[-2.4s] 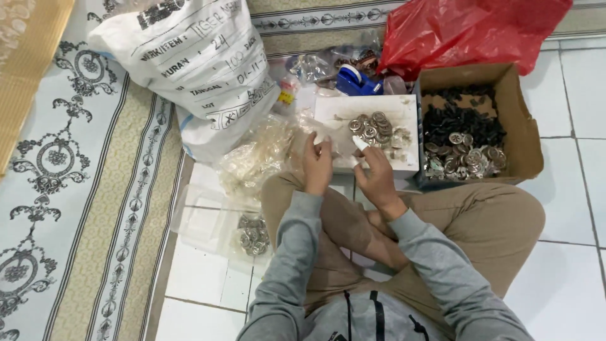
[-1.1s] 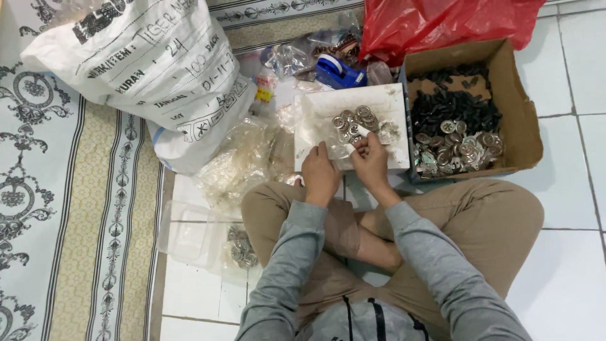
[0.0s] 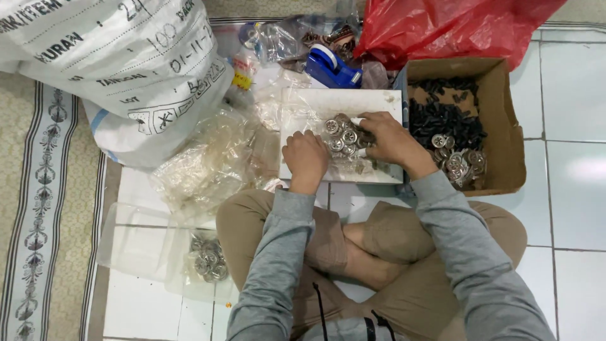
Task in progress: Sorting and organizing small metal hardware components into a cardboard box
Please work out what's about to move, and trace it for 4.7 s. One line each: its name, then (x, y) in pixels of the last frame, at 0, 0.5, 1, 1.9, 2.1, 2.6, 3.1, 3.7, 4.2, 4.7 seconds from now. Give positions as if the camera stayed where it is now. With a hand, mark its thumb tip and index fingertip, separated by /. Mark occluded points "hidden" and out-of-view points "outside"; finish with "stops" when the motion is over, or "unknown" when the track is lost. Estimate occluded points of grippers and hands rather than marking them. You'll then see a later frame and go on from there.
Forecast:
left hand: (317, 138)/(311, 143) (318, 138)/(314, 145) (317, 142)/(313, 146) (317, 141)/(316, 144) (320, 138)/(320, 139) (342, 149)/(347, 138) (327, 148)/(327, 147) (327, 152)/(323, 144) (324, 146)/(322, 145) (333, 146)/(332, 144)
right hand: (368, 150)/(358, 128) (369, 155)/(367, 141) (387, 130)/(381, 116) (374, 128)/(380, 121) (371, 131)/(378, 121) (348, 142)/(356, 131) (368, 134)/(375, 120) (362, 136)/(366, 122) (359, 138)/(369, 130) (333, 144)/(343, 137)

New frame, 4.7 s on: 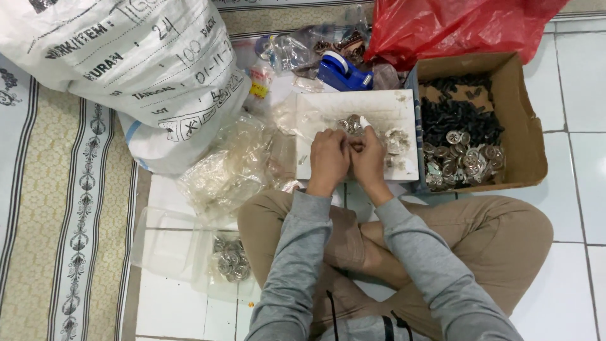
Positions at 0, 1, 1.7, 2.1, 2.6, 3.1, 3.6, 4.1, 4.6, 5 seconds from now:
bunch of round silver metal discs: (353, 130) (352, 134) (352, 128) (343, 133) (347, 136) (348, 140) (345, 139) (356, 145) (357, 142) (351, 141)
left hand: (345, 145)/(344, 143) (336, 150)/(332, 146) (332, 141)/(329, 139) (325, 138)/(324, 137) (332, 140)/(330, 141) (333, 141)/(331, 142) (335, 138)/(334, 139) (337, 142)/(335, 141) stops
right hand: (346, 143)/(355, 137) (372, 157)/(378, 153) (338, 146)/(340, 137) (341, 151)/(339, 122) (355, 142)/(353, 125) (348, 138)/(351, 127) (342, 142)/(346, 131) (371, 143)/(376, 128) (359, 154)/(365, 137) (359, 150)/(367, 140)

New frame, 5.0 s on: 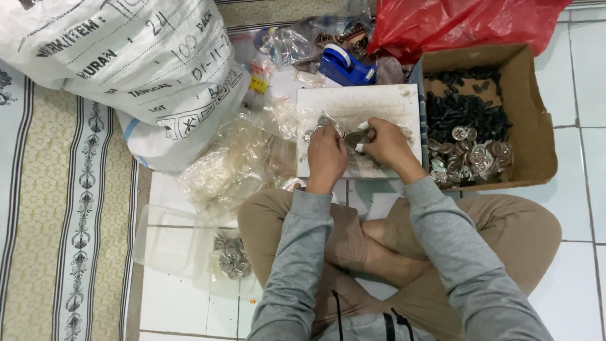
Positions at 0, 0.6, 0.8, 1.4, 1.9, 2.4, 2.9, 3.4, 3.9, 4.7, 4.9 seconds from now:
small clear plastic bag: (320, 126) (321, 125) (323, 123) (323, 124) (325, 124) (325, 123) (330, 129) (334, 124) stops
bunch of round silver metal discs: (353, 138) (349, 136) (339, 130) (345, 137) (340, 132) (325, 125) (329, 128) (333, 124) (334, 120) (330, 117) (328, 113)
left hand: (340, 141)/(337, 141) (338, 140)/(336, 141) (339, 141)/(337, 141) (340, 140)/(337, 141) (340, 142)/(338, 141) (343, 141)/(341, 133) (350, 156)/(332, 142) (346, 155)/(331, 139) (338, 151)/(334, 144) (346, 147)/(336, 133) (346, 144)/(345, 120)
right hand: (361, 147)/(369, 137) (356, 140)/(360, 131) (341, 141)/(347, 133) (367, 147)/(370, 126) (365, 150)/(367, 133) (345, 134)/(352, 124) (356, 128)/(361, 123) (363, 137)/(366, 132) (366, 139)/(369, 132) (371, 148)/(373, 142) (369, 149)/(371, 143)

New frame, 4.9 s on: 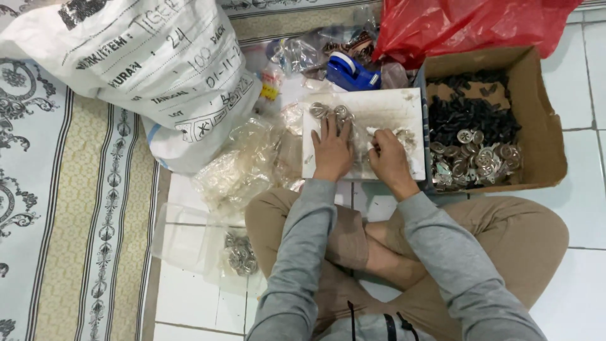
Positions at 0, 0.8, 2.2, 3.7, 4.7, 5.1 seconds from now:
bunch of round silver metal discs: (331, 117) (335, 117) (331, 101) (335, 110) stops
left hand: (349, 146)/(348, 123) (338, 143)/(335, 145) (355, 127)/(340, 107) (355, 157)/(352, 132) (362, 161)/(360, 156) (353, 158)/(353, 153)
right hand: (372, 151)/(374, 145) (366, 147)/(371, 146) (370, 153)/(372, 148) (378, 147)/(380, 143) (380, 150)/(382, 145) (397, 154)/(396, 137)

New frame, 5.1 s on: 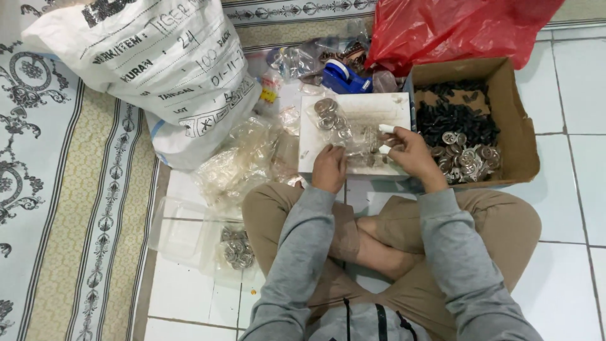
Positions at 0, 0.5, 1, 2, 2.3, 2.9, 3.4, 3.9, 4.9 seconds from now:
left hand: (346, 156)/(346, 151) (353, 158)/(340, 143) (336, 151)/(328, 144) (336, 143)/(333, 146) (333, 136)/(330, 139) (342, 143)/(331, 130) (348, 146)/(347, 138) (354, 147)/(347, 133) (360, 154)/(345, 128)
right hand: (386, 151)/(385, 135) (363, 146)/(362, 130) (363, 155)/(357, 136) (358, 134)/(363, 127) (356, 128)/(364, 114) (354, 135)/(360, 129) (353, 135)/(358, 132) (380, 93)/(383, 89) (366, 74)/(363, 73)

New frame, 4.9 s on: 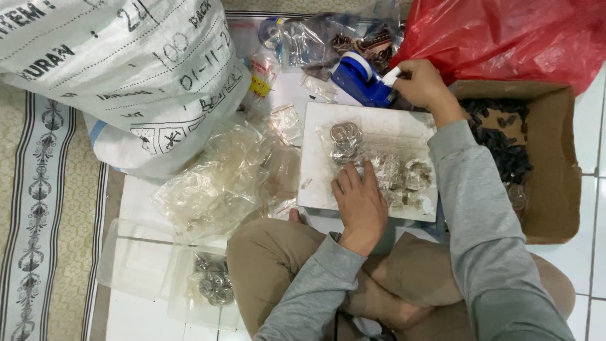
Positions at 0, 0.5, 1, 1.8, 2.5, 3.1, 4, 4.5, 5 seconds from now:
small clear plastic bag: (346, 146) (346, 147) (346, 145) (348, 148) (351, 145) (350, 144) (363, 151) (379, 171) (376, 182)
bunch of round silver metal discs: (346, 141) (346, 142) (346, 141) (348, 144) (350, 141) (349, 140) (362, 149) (380, 169) (376, 179)
left hand: (378, 194)/(365, 161) (379, 198)/(367, 165) (373, 184)/(362, 164) (356, 170)/(359, 170) (354, 163)/(353, 162) (357, 159)/(353, 158) (363, 165)/(364, 168) (366, 175)/(352, 166) (383, 202)/(386, 172)
right hand: (393, 82)/(389, 78) (406, 98)/(416, 85) (414, 103)/(412, 91) (362, 171)/(366, 159) (372, 190)/(377, 177) (365, 204)/(369, 179) (396, 185)/(407, 161) (391, 176)/(413, 152) (381, 206)/(401, 171)

